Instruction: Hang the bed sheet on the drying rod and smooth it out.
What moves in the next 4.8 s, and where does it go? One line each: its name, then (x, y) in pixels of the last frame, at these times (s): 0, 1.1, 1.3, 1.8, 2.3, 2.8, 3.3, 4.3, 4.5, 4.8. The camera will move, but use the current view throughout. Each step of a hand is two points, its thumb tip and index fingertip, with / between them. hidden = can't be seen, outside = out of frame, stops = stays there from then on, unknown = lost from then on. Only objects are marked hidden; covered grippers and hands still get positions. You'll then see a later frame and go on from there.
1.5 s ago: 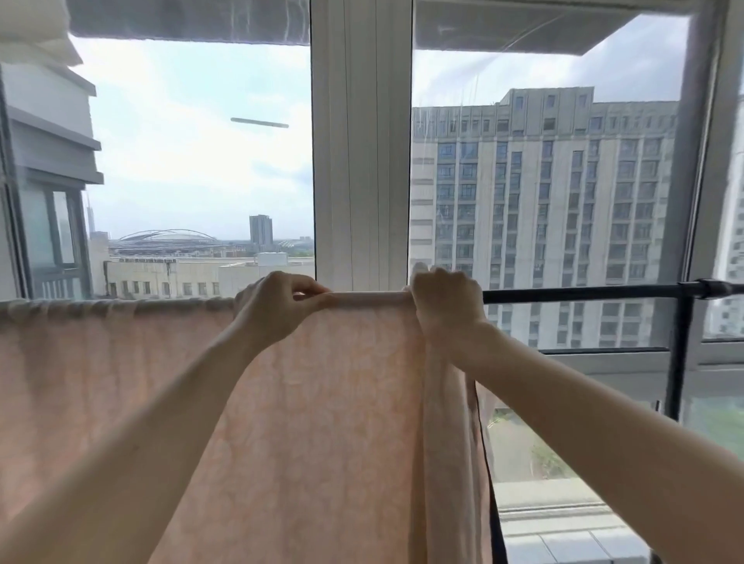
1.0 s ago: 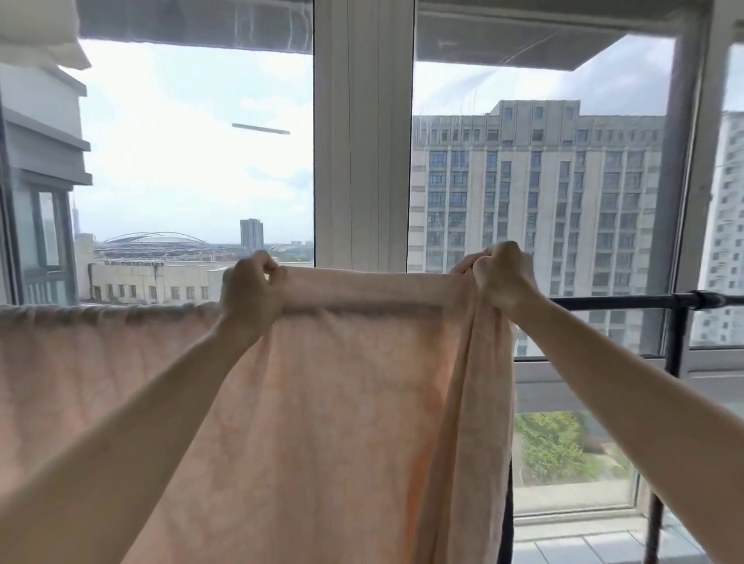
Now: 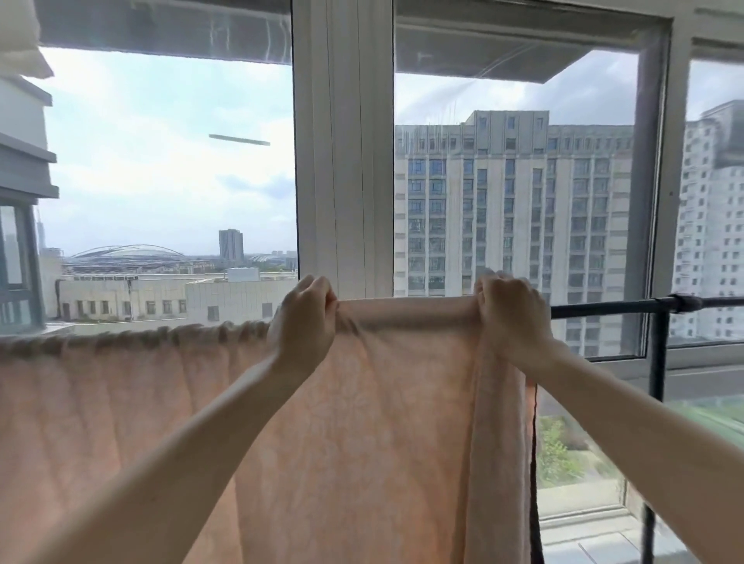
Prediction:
peach bed sheet with navy trim: (314, 448) (440, 455) (458, 464) (512, 438) (511, 429) (513, 424) (503, 424) (520, 426) (523, 422) (528, 416)
left hand: (331, 300)/(329, 308) (459, 303)/(461, 313) (471, 297)/(476, 312) (525, 293)/(523, 300) (515, 293)/(510, 302) (539, 304)/(530, 292) (503, 285)/(499, 297) (551, 301)/(530, 312) stops
right hand: (495, 292)/(487, 296) (531, 337)/(515, 310) (542, 331)/(519, 311) (595, 300)/(596, 290) (588, 292)/(582, 300) (589, 286)/(578, 298) (606, 275)/(591, 281) (601, 296)/(592, 291) (633, 267)/(624, 273) (646, 282)/(636, 286)

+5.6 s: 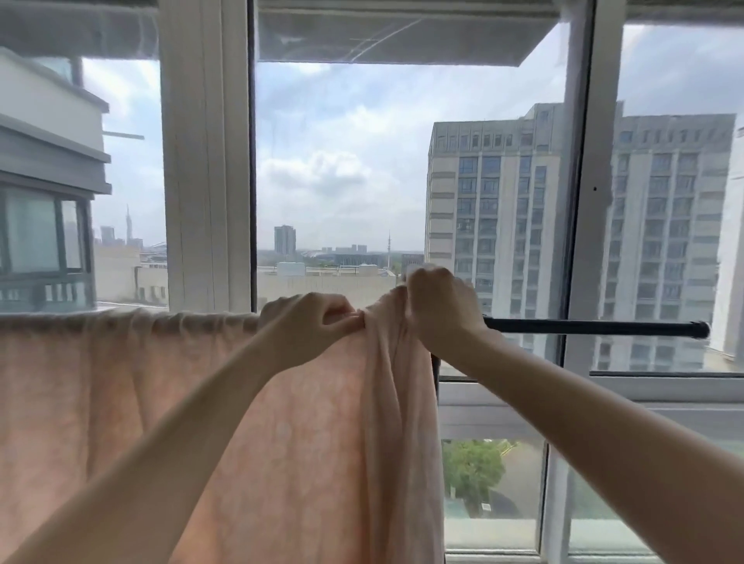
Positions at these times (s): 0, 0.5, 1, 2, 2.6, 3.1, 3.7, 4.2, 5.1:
peach bed sheet with navy trim: (267, 448) (301, 440) (290, 448) (290, 454) (297, 457) (298, 455) (363, 466) (287, 396) (299, 414)
left hand: (370, 312)/(347, 321) (363, 304)/(357, 304) (355, 295)/(345, 313) (338, 300)/(338, 309) (356, 302)/(357, 309) (356, 311)/(360, 302) (459, 337)/(457, 324) (521, 348)/(465, 326) (405, 296)/(404, 310)
right hand: (419, 287)/(411, 295) (499, 305)/(497, 306) (423, 306)/(421, 313) (458, 291)/(459, 292) (464, 301)/(462, 309) (490, 297)/(490, 304) (545, 327)/(574, 342) (478, 309)/(474, 307) (449, 329)/(433, 300)

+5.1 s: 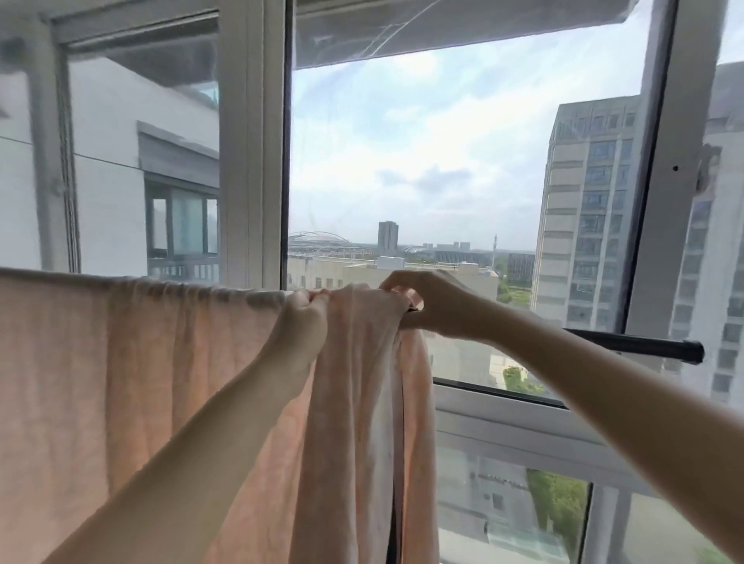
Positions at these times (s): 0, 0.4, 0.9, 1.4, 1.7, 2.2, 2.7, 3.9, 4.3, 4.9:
peach bed sheet with navy trim: (198, 378) (188, 394) (190, 371) (305, 451) (303, 433) (309, 424) (355, 441) (381, 434) (389, 430) (488, 451)
left hand: (329, 283)/(340, 298) (406, 321)/(374, 286) (359, 281)/(365, 302) (415, 288)/(420, 305) (376, 301)/(387, 298) (326, 274)/(331, 280) (464, 313)/(460, 311) (453, 291)/(456, 293) (451, 291)/(467, 285) (638, 297)/(605, 307)
right hand: (388, 323)/(379, 292) (390, 283)/(392, 276) (411, 263)/(407, 269) (494, 281)/(472, 293) (447, 304)/(457, 315) (507, 262)/(511, 270) (529, 308)/(534, 313) (595, 313)/(570, 315) (578, 311)/(572, 287) (625, 316)/(611, 302)

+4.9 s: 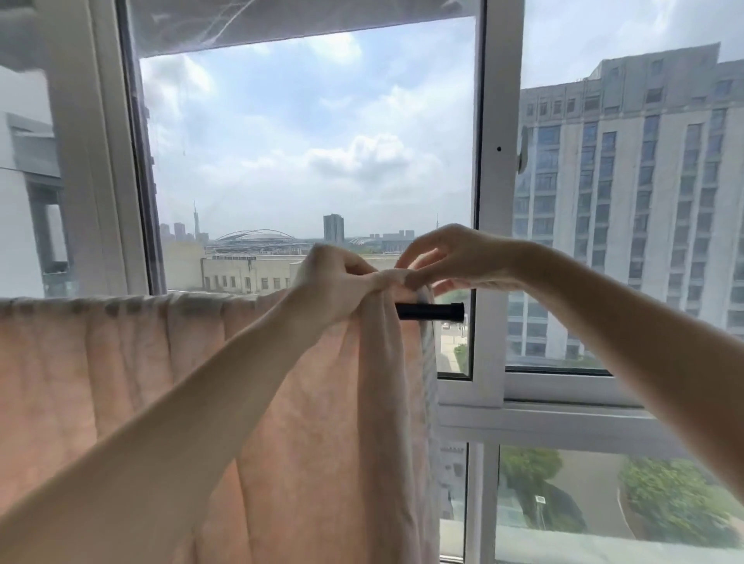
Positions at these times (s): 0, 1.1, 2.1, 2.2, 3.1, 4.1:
peach bed sheet with navy trim: (267, 436) (244, 451) (233, 459) (232, 455) (179, 436) (225, 515)
left hand: (405, 270)/(385, 282) (353, 263)/(360, 272) (295, 288)/(306, 292) (260, 288)/(272, 289) (372, 323)/(381, 308) (396, 519)/(393, 530)
right hand: (408, 288)/(398, 276) (386, 258)/(384, 263) (418, 251)/(418, 253) (424, 253)/(426, 255) (423, 339)/(412, 323) (405, 521)/(407, 545)

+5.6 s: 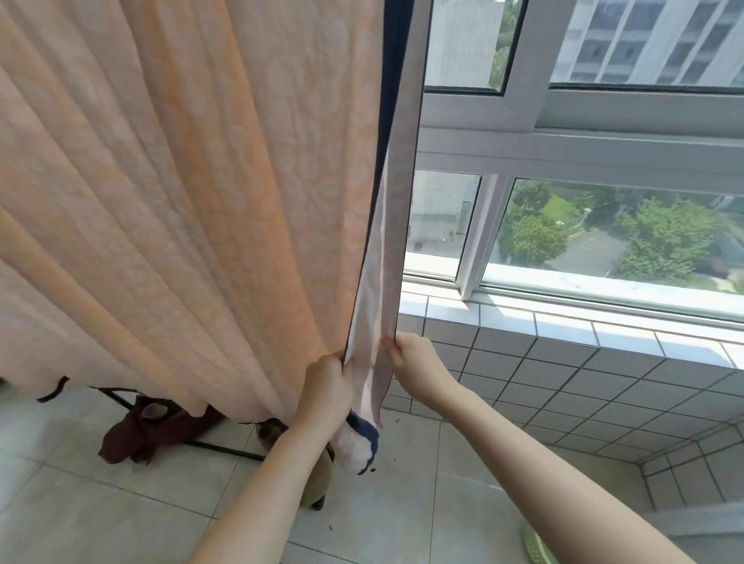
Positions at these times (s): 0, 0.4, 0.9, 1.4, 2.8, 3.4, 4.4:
peach bed sheet with navy trim: (215, 203) (212, 207) (215, 202) (224, 206) (217, 202) (210, 196) (166, 150)
left hand: (345, 354)/(351, 365) (336, 346)/(346, 363) (339, 359)/(348, 369) (376, 373)/(351, 355) (358, 367)/(360, 363) (374, 273)/(377, 267) (421, 139)/(411, 129)
right hand: (386, 336)/(392, 364) (399, 346)/(407, 371) (387, 308)/(388, 324) (399, 319)/(403, 315) (396, 338)/(395, 357) (412, 291)/(409, 292) (432, 106)/(424, 114)

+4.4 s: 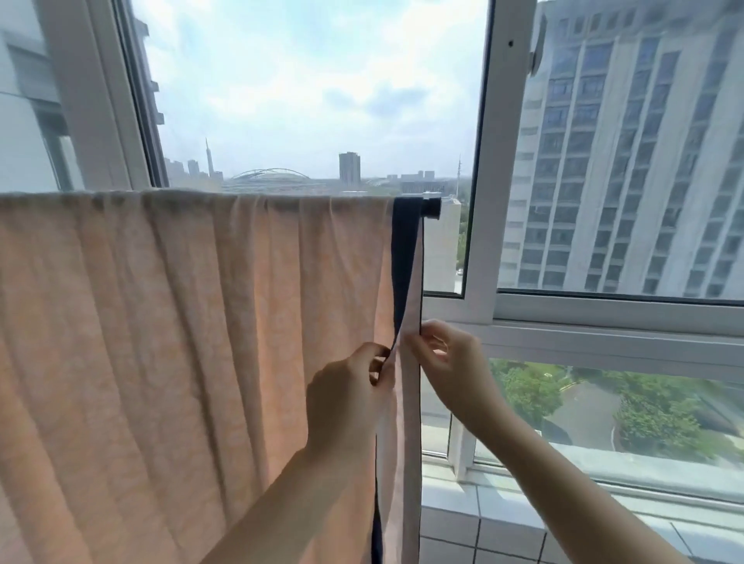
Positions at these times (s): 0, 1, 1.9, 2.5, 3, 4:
peach bed sheet with navy trim: (203, 372) (180, 297) (216, 318) (180, 311) (154, 305) (177, 309)
left hand: (401, 359)/(393, 349) (343, 209)/(352, 187) (262, 197)/(271, 191) (239, 189)/(252, 184) (199, 188)/(207, 193) (231, 165)/(235, 176)
right hand: (407, 334)/(402, 338) (422, 196)/(417, 188) (337, 192)/(340, 192) (341, 187)/(338, 183) (274, 191)/(273, 193) (300, 186)/(298, 179)

